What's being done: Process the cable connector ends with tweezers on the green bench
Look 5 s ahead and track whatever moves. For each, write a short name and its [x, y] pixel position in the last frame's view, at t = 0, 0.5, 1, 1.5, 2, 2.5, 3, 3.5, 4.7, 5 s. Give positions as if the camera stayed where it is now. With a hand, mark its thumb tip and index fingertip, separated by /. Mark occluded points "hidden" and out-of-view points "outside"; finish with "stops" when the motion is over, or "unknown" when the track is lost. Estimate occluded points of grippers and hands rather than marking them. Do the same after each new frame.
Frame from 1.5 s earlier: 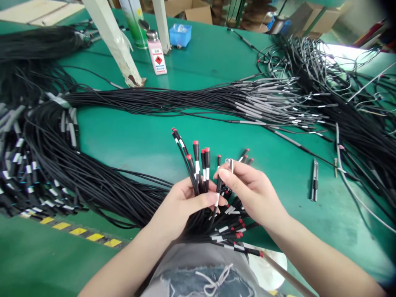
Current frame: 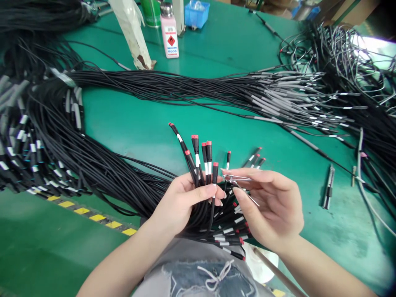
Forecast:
small metal clippers: [238, 183] [228, 187] [247, 163] [239, 172] [240, 168] [238, 178] [227, 189] [235, 186] [248, 164] [247, 172]
bunch of black cables with red-capped connectors: [202, 178] [201, 178] [211, 181] [204, 181] [197, 177] [198, 178] [196, 179] [199, 180] [216, 186] [213, 185]
left hand: [222, 185]/[220, 187] [218, 185]/[217, 198] [228, 194]/[227, 197] [220, 183]/[220, 189] [217, 179]/[214, 179] [220, 186]/[216, 183] [223, 189]/[214, 188] [221, 189]/[217, 187] [231, 200]/[235, 202] [232, 197]/[226, 192]
right hand: [237, 194]/[253, 178] [230, 197]/[239, 184] [232, 172]/[227, 180] [224, 182]/[226, 191] [231, 174]/[222, 184] [241, 190]/[256, 170] [227, 197]/[229, 187] [235, 194]/[246, 181] [236, 170]/[236, 180] [229, 174]/[233, 186]

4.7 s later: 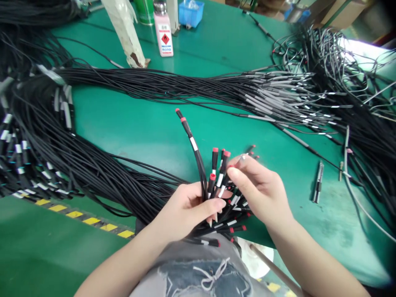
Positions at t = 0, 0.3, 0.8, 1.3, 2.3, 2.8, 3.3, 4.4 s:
small metal clippers: [241, 161] [240, 169] [225, 181] [223, 185] [220, 185] [245, 164] [235, 173] [225, 187]
bunch of black cables with red-capped connectors: [210, 183] [207, 182] [195, 178] [196, 178] [195, 177] [208, 183] [203, 183] [200, 184]
left hand: [225, 197]/[229, 199] [226, 194]/[220, 189] [215, 184]/[213, 185] [216, 186]/[212, 187] [211, 182]/[209, 184] [222, 197]/[227, 203] [224, 194]/[220, 189] [218, 193]/[216, 198]
right hand: [230, 167]/[230, 177] [222, 171]/[227, 183] [226, 193]/[238, 172] [225, 193]/[227, 185] [221, 192]/[224, 186] [232, 167]/[229, 179] [235, 173]/[232, 153] [227, 194]/[233, 187]

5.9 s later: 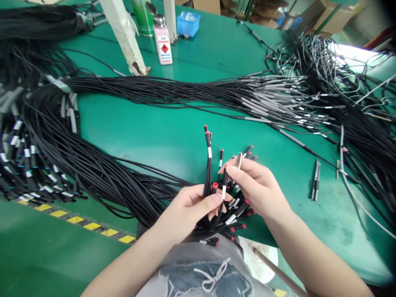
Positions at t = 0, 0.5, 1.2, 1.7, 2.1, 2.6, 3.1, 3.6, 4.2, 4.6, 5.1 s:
small metal clippers: [238, 162] [231, 168] [222, 187] [220, 186] [229, 183] [222, 189] [222, 191] [231, 173] [225, 173] [224, 182] [222, 186]
bunch of black cables with red-capped connectors: [213, 185] [199, 185] [197, 182] [196, 184] [195, 185] [196, 185] [195, 185] [201, 188] [198, 186] stops
left hand: [225, 196]/[228, 199] [217, 188]/[216, 185] [216, 189]/[210, 187] [217, 192]/[210, 187] [213, 191]/[213, 188] [213, 190]/[210, 190] [213, 191]/[211, 189] [220, 198]/[220, 193] [217, 193]/[214, 187] [211, 190]/[211, 184] [213, 190]/[212, 187]
right hand: [225, 166]/[219, 173] [231, 175]/[234, 149] [223, 197]/[228, 186] [223, 196]/[225, 188] [231, 193]/[245, 177] [222, 200]/[231, 186] [224, 200]/[226, 191] [220, 184]/[216, 184] [227, 172]/[223, 160] [224, 192]/[235, 178] [220, 196]/[228, 182]

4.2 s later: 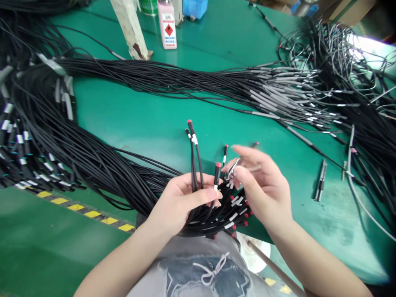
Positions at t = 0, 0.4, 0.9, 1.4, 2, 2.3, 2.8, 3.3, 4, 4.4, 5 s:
small metal clippers: [232, 170] [232, 179] [229, 184] [228, 184] [224, 187] [251, 164] [226, 187] [237, 182] [232, 190] [232, 190] [228, 190]
bunch of black cables with red-capped connectors: [202, 181] [199, 180] [201, 180] [199, 180] [199, 181] [214, 181] [199, 183] stops
left hand: [223, 190]/[219, 184] [217, 187]/[216, 181] [219, 187]/[217, 183] [217, 187]/[213, 183] [218, 186]/[214, 184] [223, 194]/[232, 200] [217, 183]/[217, 175] [221, 187]/[222, 189] [221, 193]/[221, 196] [224, 192]/[215, 187] [222, 191]/[210, 191]
right hand: [235, 169]/[230, 156] [229, 189]/[246, 176] [225, 194]/[237, 180] [227, 192]/[246, 180] [226, 193]/[236, 188] [237, 173]/[233, 172] [219, 199]/[217, 211] [238, 194]/[254, 173] [238, 198]/[242, 194] [233, 199]/[244, 189] [230, 199]/[234, 195]

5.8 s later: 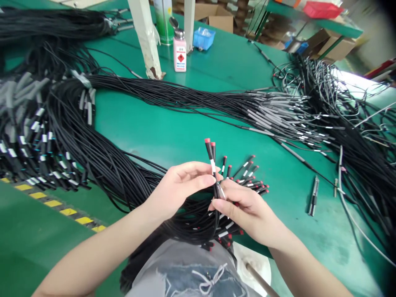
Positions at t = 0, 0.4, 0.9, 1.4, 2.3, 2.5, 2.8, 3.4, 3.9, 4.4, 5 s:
small metal clippers: [221, 192] [222, 191] [221, 194] [269, 173] [236, 188] [256, 174] [245, 168] [238, 174] [231, 189] stops
bunch of black cables with red-capped connectors: [214, 177] [205, 174] [205, 177] [236, 243] [241, 261] [245, 267] [248, 262] [208, 193] stops
left hand: [217, 177]/[217, 172] [203, 155]/[203, 158] [207, 170]/[215, 177] [232, 248]/[244, 256] [240, 252]/[247, 270] [236, 246]/[240, 259] [239, 243]/[239, 249] [223, 192]/[225, 190] [219, 191]/[216, 189] [220, 193]/[222, 198] [220, 192]/[218, 186]
right hand: [215, 200]/[212, 213] [215, 200]/[224, 217] [216, 205]/[230, 221] [242, 183]/[259, 187] [217, 194]/[231, 198] [234, 176]/[243, 184] [244, 173]/[230, 178] [239, 181]/[250, 163] [232, 199]/[245, 185] stops

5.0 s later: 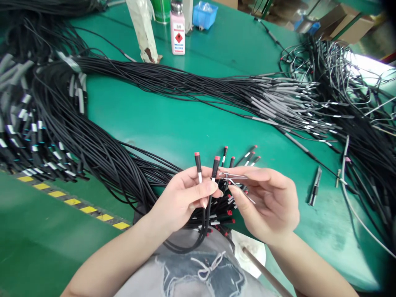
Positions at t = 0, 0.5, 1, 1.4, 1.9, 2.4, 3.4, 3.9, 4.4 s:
small metal clippers: [234, 181] [228, 181] [241, 175] [233, 178] [233, 179] [233, 181] [231, 185] stops
bunch of black cables with red-capped connectors: [207, 181] [206, 181] [207, 178] [211, 185] [214, 185] [218, 185] [215, 188] stops
left hand: [220, 182]/[218, 176] [221, 182]/[215, 179] [214, 173]/[220, 170] [223, 185]/[216, 176] [221, 184]/[219, 179] [225, 188]/[228, 184] [227, 190]/[213, 191] stops
right hand: [230, 191]/[249, 176] [225, 191]/[234, 183] [233, 182]/[246, 171] [231, 187]/[249, 172] [229, 190]/[248, 175] [234, 189]/[250, 181] [228, 198]/[244, 189] [228, 198]/[243, 189] [229, 199]/[247, 189]

